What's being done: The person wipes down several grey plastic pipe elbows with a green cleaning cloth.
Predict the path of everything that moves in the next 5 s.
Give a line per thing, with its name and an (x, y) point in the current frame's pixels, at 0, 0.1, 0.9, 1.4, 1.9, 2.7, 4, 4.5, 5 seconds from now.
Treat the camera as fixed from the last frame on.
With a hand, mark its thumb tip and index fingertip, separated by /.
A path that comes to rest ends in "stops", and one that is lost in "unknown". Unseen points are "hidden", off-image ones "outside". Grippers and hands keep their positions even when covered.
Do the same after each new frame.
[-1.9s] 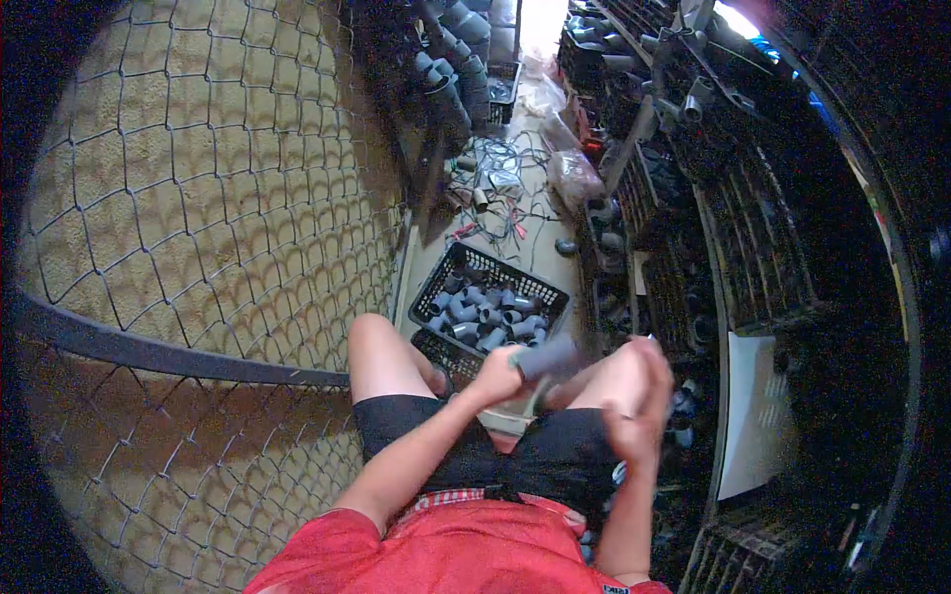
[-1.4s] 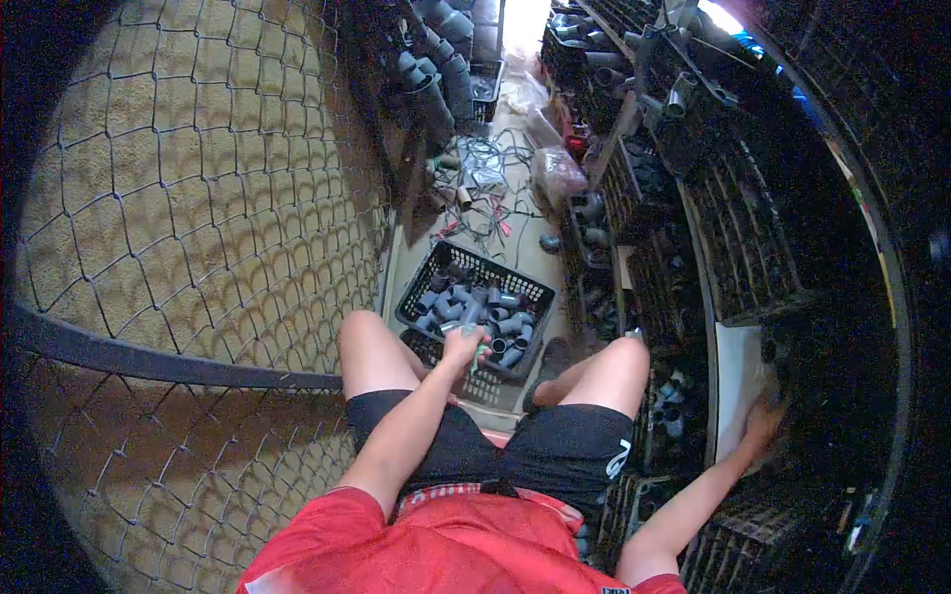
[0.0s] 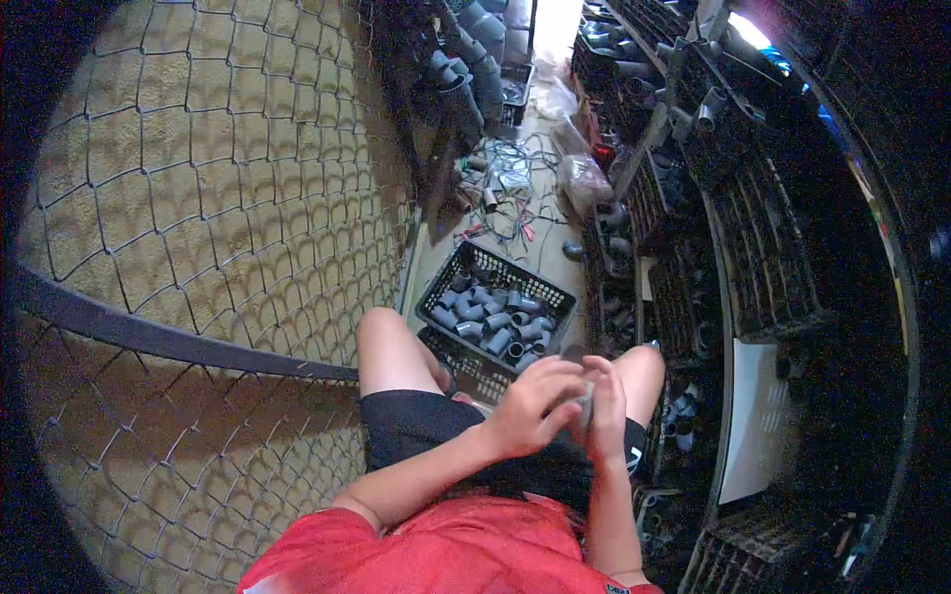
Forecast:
green cleaning cloth: (585, 398) (564, 400) (539, 391) (528, 393) (544, 392) (517, 394) (486, 375) (530, 380) (572, 379)
grey plastic pipe elbow: (581, 413) (565, 385) (543, 413) (541, 419) (553, 417) (552, 384) (542, 401) (555, 387) (586, 357)
left hand: (577, 407)/(579, 384) (572, 421)/(575, 389) (532, 409)/(525, 397) (505, 378)/(512, 371) (542, 410)/(545, 395) (542, 406)/(532, 378) (479, 354)/(490, 362) (537, 369)/(519, 327) (570, 373)/(568, 328)
right hand: (603, 377)/(590, 356) (567, 390)/(571, 362) (558, 381)/(540, 369) (557, 381)/(534, 374) (585, 378)/(551, 366) (560, 392)/(564, 372) (565, 374)/(549, 383) (543, 391)/(552, 364) (594, 356)/(581, 341)

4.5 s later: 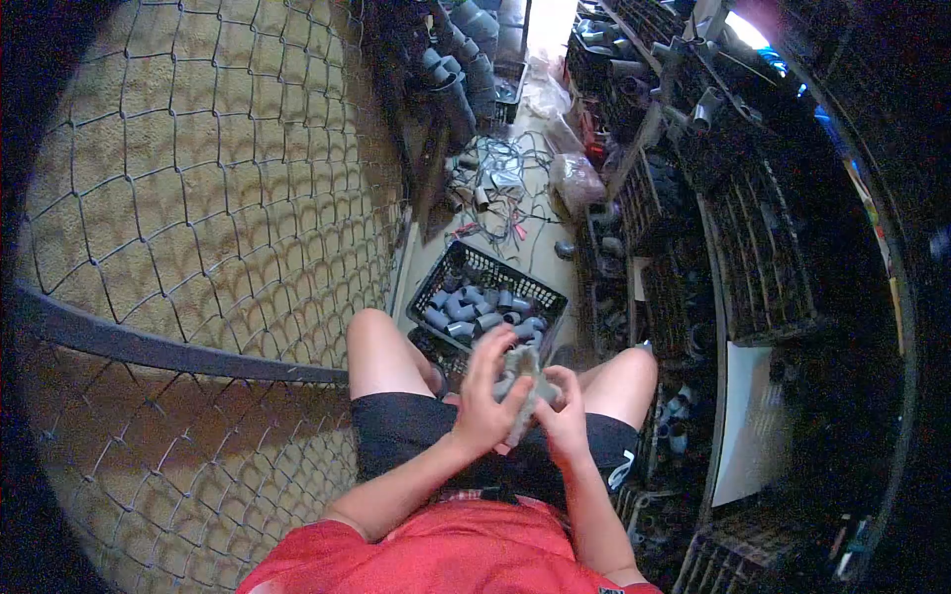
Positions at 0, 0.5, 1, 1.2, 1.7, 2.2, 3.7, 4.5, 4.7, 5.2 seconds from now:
green cleaning cloth: (520, 386) (563, 385) (537, 400) (555, 411) (534, 365) (495, 340) (529, 419) (548, 444) (545, 421) (551, 353)
grey plastic pipe elbow: (547, 392) (578, 363) (549, 382) (554, 366) (523, 333) (490, 307) hidden hidden hidden hidden
grey plastic pipe elbow: hidden hidden hidden (781, 370) (781, 370) (784, 374) (550, 411) (567, 448) (569, 437) (572, 371)
left hand: (528, 376)/(509, 333) (561, 380)/(559, 333) (532, 336)/(538, 307) (549, 369)/(538, 327) (519, 333)/(536, 346) (474, 319)/(486, 328) (551, 452)/(554, 435) (531, 454)/(530, 447) (534, 446)/(540, 436) (561, 399)/(548, 354)
right hand: (534, 397)/(544, 368) (586, 361)/(572, 346) (557, 380)/(544, 368) (560, 365)/(554, 358) (598, 353)/(597, 337) (781, 372)/(804, 366) (568, 418)/(563, 406) (560, 425)/(538, 429) (574, 403)/(538, 415) (615, 375)/(598, 347)

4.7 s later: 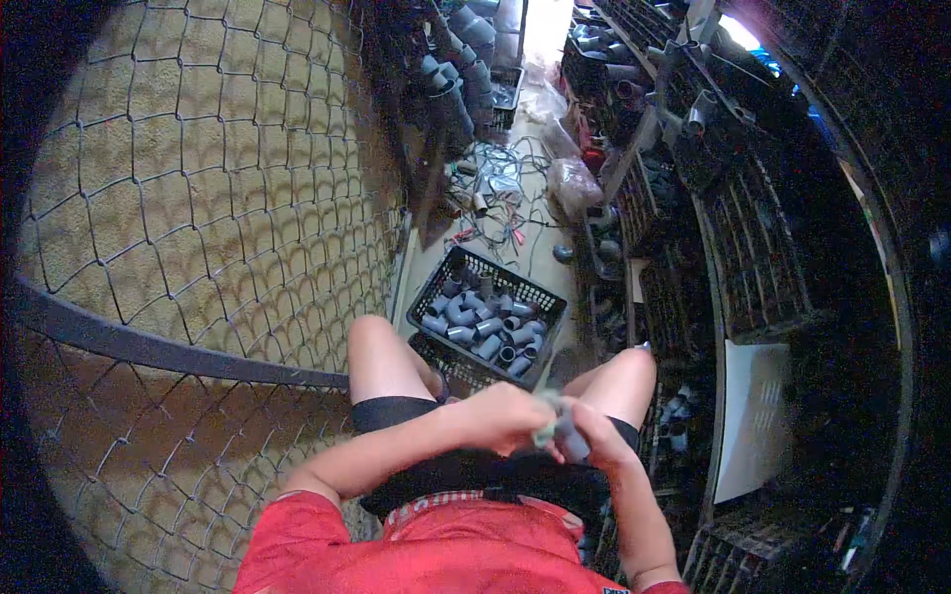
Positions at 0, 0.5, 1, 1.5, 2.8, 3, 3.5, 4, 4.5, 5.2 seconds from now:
green cleaning cloth: (547, 420) (552, 352) (542, 396) (500, 449) (559, 349) (548, 357) (475, 384) (486, 381) (488, 387) (497, 392)
grey plastic pipe elbow: (571, 435) (573, 370) (568, 381) (543, 421) (560, 365) (550, 366) (528, 335) hidden hidden hidden
left hand: (536, 445)/(543, 435) (562, 398)/(549, 354) (550, 393)/(557, 360) (549, 413)/(546, 421) (560, 355)/(556, 317) (548, 362)/(542, 327) (460, 342)/(474, 341) (475, 340)/(489, 340) (480, 344)/(494, 346) (498, 348)/(506, 348)
right hand: (575, 402)/(540, 414) (614, 373)/(598, 347) (602, 384)/(573, 361) (593, 393)/(585, 404) (559, 369)/(568, 343) (568, 359)/(564, 341) (565, 341)/(562, 338) (812, 425)/(828, 429) (788, 401)/(808, 403) (781, 388)/(802, 389)

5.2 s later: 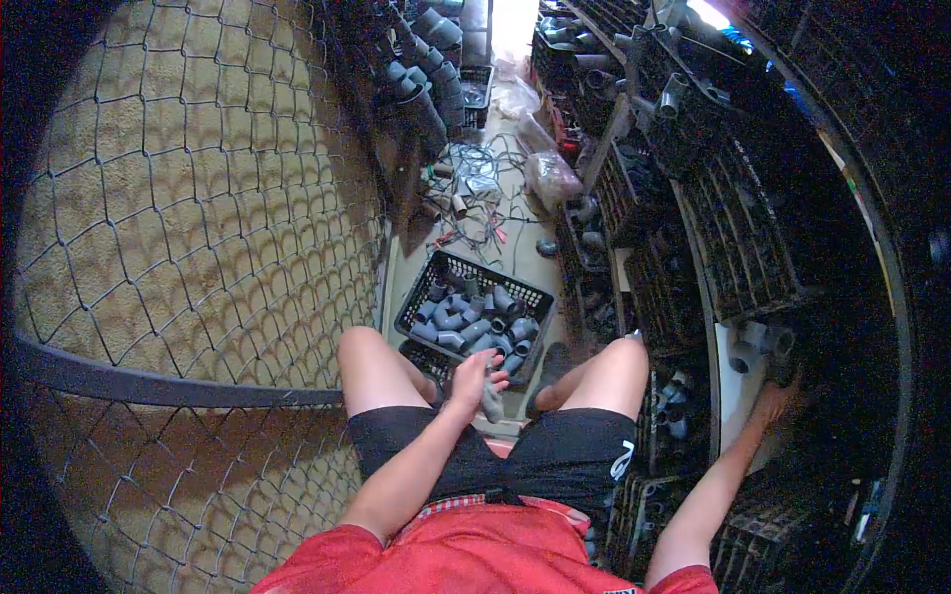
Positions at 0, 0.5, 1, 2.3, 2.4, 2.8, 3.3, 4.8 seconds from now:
green cleaning cloth: (489, 395) hidden hidden (532, 380) (541, 381) (527, 396) (512, 450) hidden
grey plastic pipe elbow: hidden hidden (735, 380) (538, 409) (540, 411) (541, 430) (540, 438) (541, 429)
left hand: (485, 351)/(494, 351) (733, 345)/(695, 299) (733, 358)/(725, 332) (535, 393)/(534, 360) (535, 398)/(534, 365) (526, 399)/(518, 379) (531, 476)/(546, 458) (544, 440)/(537, 437)
right hand: (776, 366)/(797, 365) (776, 382)/(798, 372) (733, 375)/(749, 358) (536, 380)/(532, 358) (545, 379)/(540, 357) (547, 398)/(534, 384) (532, 450)/(529, 416) (585, 403)/(566, 404)

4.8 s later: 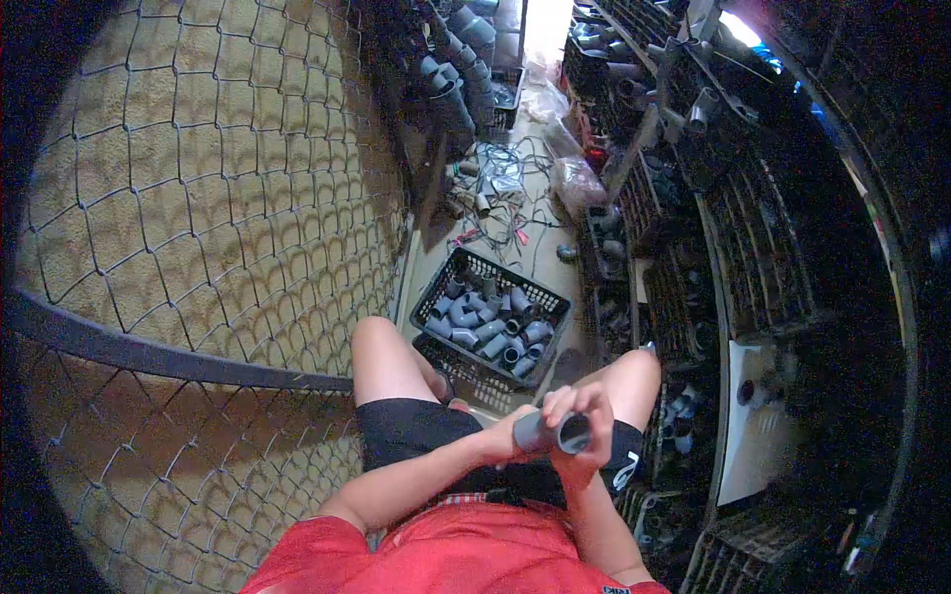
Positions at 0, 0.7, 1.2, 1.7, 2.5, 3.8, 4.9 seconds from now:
green cleaning cloth: hidden (552, 408) (553, 373) (563, 381) (557, 398) (508, 453) (502, 350)
grey plastic pipe elbow: (551, 432) (580, 369) (585, 369) (567, 404) (559, 423) (545, 391) (477, 335)
grey plastic pipe elbow: (753, 394) (753, 394) (753, 394) (753, 394) (753, 394) (753, 394) (753, 416)
left hand: (553, 444)/(545, 440) (555, 418)/(557, 372) (583, 420)/(563, 358) (556, 399)/(567, 364) (551, 434)/(559, 392) (542, 408)/(543, 392) (493, 321)/(507, 340)
right hand: (598, 408)/(579, 408) (595, 365)/(594, 342) (589, 377)/(610, 343) (589, 376)/(563, 366) (583, 384)/(553, 372) (541, 391)/(568, 365) (742, 424)/(773, 401)

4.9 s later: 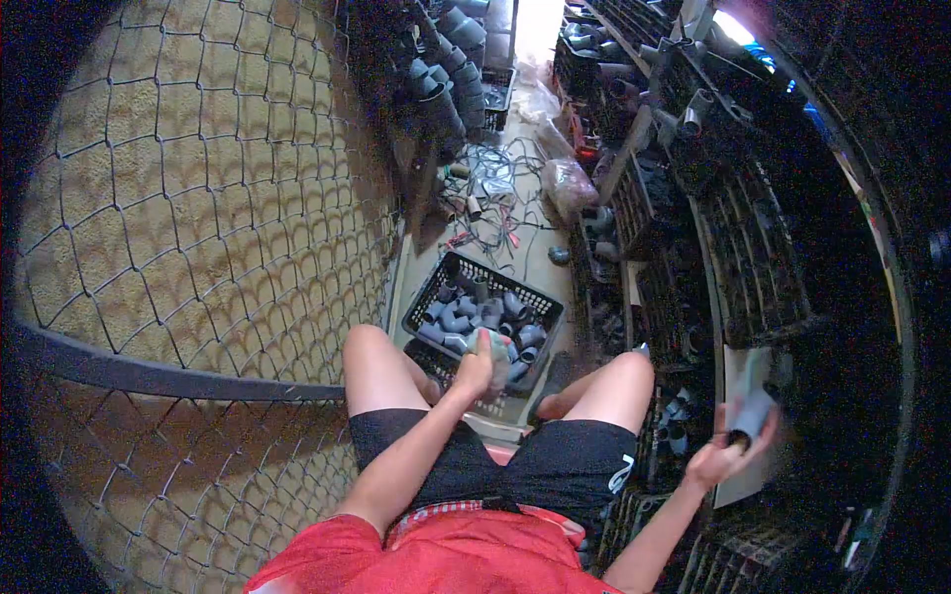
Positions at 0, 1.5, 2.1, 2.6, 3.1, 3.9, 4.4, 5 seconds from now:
green cleaning cloth: (495, 358) (528, 389) (575, 354) (556, 382) hidden hidden (486, 363) (513, 337)
grey plastic pipe elbow: (749, 420) (540, 353) (573, 381) (566, 409) (562, 437) (543, 424) (486, 348) hidden
left hand: (485, 329)/(499, 347) (554, 416)/(536, 358) (567, 442)/(566, 371) (527, 412)/(543, 377) (551, 451)/(547, 440) (541, 433)/(537, 433) (493, 359)/(487, 366) (518, 350)/(512, 340)
right hand: (737, 429)/(768, 406) (547, 362)/(552, 343) (584, 380)/(587, 349) (571, 401)/(589, 382) (620, 403)/(598, 415) (559, 378)/(554, 386) (780, 372)/(801, 368) (761, 424)/(774, 412)

